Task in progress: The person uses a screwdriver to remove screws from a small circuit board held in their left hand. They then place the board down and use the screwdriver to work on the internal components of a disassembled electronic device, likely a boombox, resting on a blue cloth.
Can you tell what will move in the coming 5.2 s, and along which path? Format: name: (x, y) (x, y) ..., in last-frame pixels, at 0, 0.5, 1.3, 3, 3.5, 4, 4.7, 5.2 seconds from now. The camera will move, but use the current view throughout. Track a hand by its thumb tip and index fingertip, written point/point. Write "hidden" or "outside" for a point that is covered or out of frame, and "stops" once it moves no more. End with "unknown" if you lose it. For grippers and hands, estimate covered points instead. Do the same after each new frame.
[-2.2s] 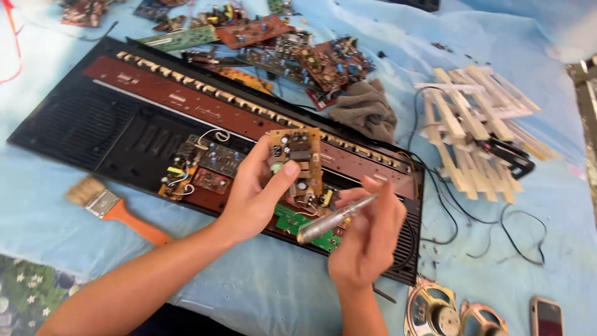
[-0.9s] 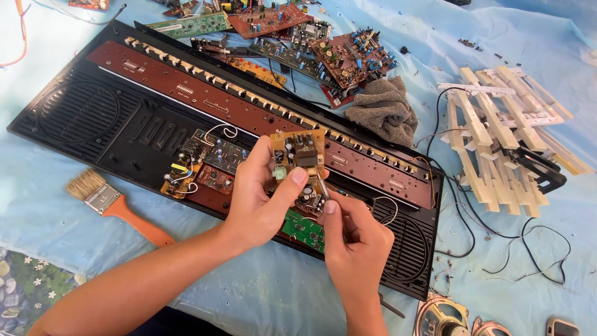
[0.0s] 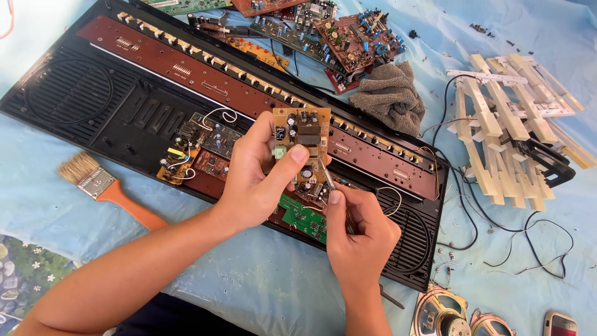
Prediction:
small tan circuit board: (301, 142) (303, 142) (308, 146) (315, 150) (195, 105) (140, 150) (275, 104) (286, 111)
clear-handled tester screwdriver: (337, 194) (338, 198) (342, 199) (400, 213) (378, 206) (387, 187) (360, 189) (349, 175)
left hand: (304, 148)/(309, 129) (305, 142)/(310, 129) (310, 148)/(313, 131) (323, 173)/(313, 140) (160, 124)/(130, 93) (116, 148)/(104, 129) (266, 104)/(281, 81) (278, 111)/(278, 86)
right hand: (336, 194)/(331, 196) (335, 195)/(336, 194) (341, 192)/(340, 192) (381, 201)/(381, 197) (380, 205)/(378, 185) (378, 188)/(390, 176) (361, 197)/(380, 183) (360, 184)/(359, 181)

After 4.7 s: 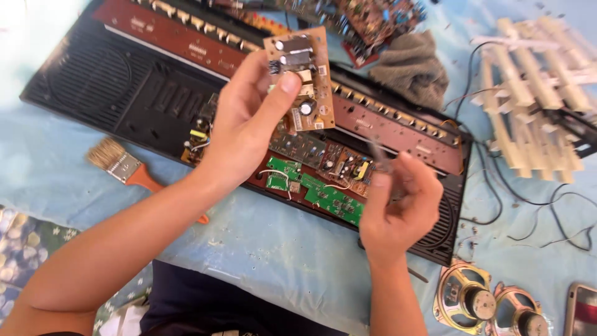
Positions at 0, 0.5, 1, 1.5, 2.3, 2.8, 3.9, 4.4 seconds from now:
small tan circuit board: (301, 80) (309, 88) (315, 111) (307, 123) (305, 118) (307, 116) (303, 108) (305, 108)
clear-handled tester screwdriver: (384, 165) (375, 152) (367, 155) (353, 160) (350, 160) (355, 162) (349, 176) (353, 172)
left hand: (293, 80)/(306, 57) (301, 88)/(300, 63) (313, 109)/(317, 65) (305, 115)/(309, 98) (305, 114)/(305, 89) (299, 100)/(312, 84) (300, 101)/(304, 81) (298, 98)/(308, 77)
right hand: (386, 173)/(406, 159) (386, 160)/(386, 157) (380, 162)/(375, 162) (362, 170)/(367, 162) (357, 170)/(358, 159) (363, 167)/(362, 160) (351, 177)/(355, 167) (353, 176)/(359, 167)

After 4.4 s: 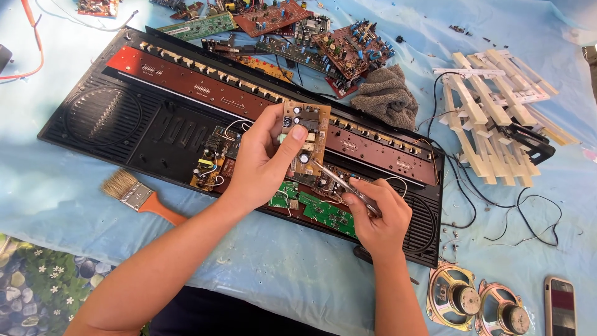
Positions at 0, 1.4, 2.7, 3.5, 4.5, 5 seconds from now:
small tan circuit board: (304, 136) (329, 165) (329, 165) (325, 162) (329, 166) (332, 166)
clear-handled tester screwdriver: (346, 187) (340, 200) (329, 205) (339, 201) (350, 200) (344, 204)
left hand: (299, 129)/(304, 111) (335, 165)/(336, 142) (336, 171)/(334, 147) (334, 168)/(332, 144) (336, 163)/(337, 146) (338, 164)/(338, 145)
right hand: (347, 190)/(351, 182) (328, 193)/(333, 189) (326, 194)/(328, 195) (331, 193)/(334, 192) (339, 189)/(338, 188) (336, 189)/(336, 190)

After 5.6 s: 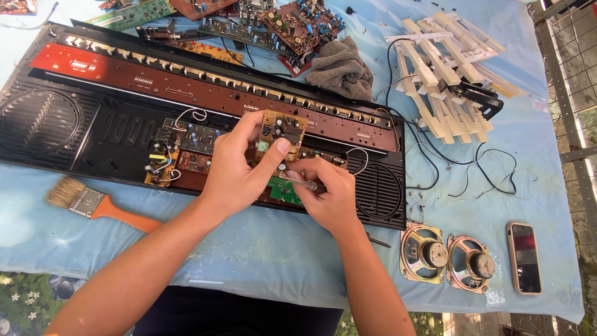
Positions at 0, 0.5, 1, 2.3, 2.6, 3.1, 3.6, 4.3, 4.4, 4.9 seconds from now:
small tan circuit board: (280, 142) (268, 135) (264, 133) (254, 124) (253, 125) (243, 118) (253, 123) (250, 118) (252, 120) (244, 115)
clear-handled tester screwdriver: (302, 183) (332, 172) (374, 151) (295, 161) (297, 166) (294, 168) (295, 167) (288, 162) (288, 163) (334, 154)
left hand: (284, 137)/(284, 121) (269, 125)/(266, 108) (265, 127)/(265, 110) (258, 115)/(254, 100) (259, 120)/(257, 102) (245, 113)/(242, 98) (254, 119)/(251, 98) (251, 113)/(249, 95) (253, 114)/(251, 100) (238, 107)/(240, 87)
right hand: (293, 170)/(290, 169) (314, 172)/(313, 181) (350, 142)/(357, 128) (298, 154)/(288, 149) (296, 156)/(286, 154) (297, 160)/(289, 158) (294, 157)/(289, 156) (289, 155)/(284, 153) (290, 153)/(282, 153) (334, 157)/(335, 148)

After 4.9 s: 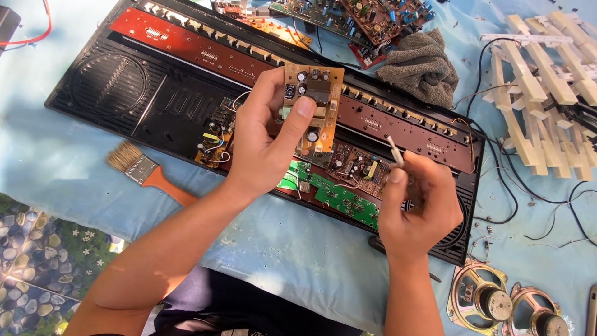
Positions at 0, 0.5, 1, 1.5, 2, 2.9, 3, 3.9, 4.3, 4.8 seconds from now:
small tan circuit board: (311, 108) (311, 104) (351, 151) (354, 265) (308, 287) (302, 296) (303, 295) (311, 281) stops
clear-handled tester screwdriver: (403, 168) (357, 166) (462, 179) (550, 282) (407, 261) (432, 314) (426, 310) (355, 283) (351, 274) (356, 282)
left hand: (307, 99)/(311, 75) (323, 116)/(310, 82) (352, 167)/(366, 105) (351, 294)/(361, 262) (309, 297)/(291, 254) (304, 334)/(311, 258) (304, 329)/(315, 262) (311, 308)/(327, 272) stops
right hand: (402, 171)/(406, 161) (360, 162)/(358, 157) (471, 192)/(475, 186) (539, 309)/(574, 295) (413, 280)/(414, 277) (479, 319)/(441, 300) (473, 317)/(454, 290) (407, 252)/(379, 258) (398, 237)/(374, 235) (406, 252)/(387, 256)

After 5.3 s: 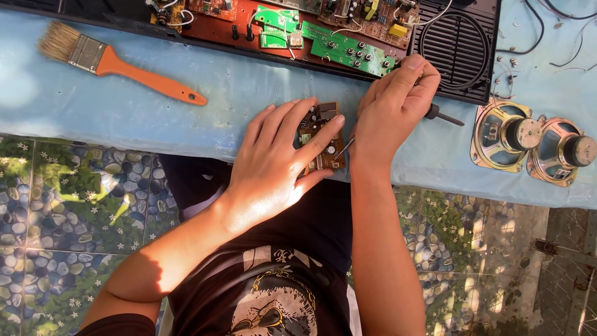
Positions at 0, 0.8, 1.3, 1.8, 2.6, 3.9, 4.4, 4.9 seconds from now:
clear-handled tester screwdriver: (368, 126) (363, 120) (384, 127) (367, 124) (375, 148) (384, 133) (387, 168) (386, 198)
right hand: (418, 63)/(400, 75) (412, 55)/(388, 73) (451, 92)/(400, 112) (409, 99)/(370, 115) (424, 147)/(388, 143) (439, 110)/(390, 138) (452, 184)/(400, 170) (447, 246)/(399, 205)

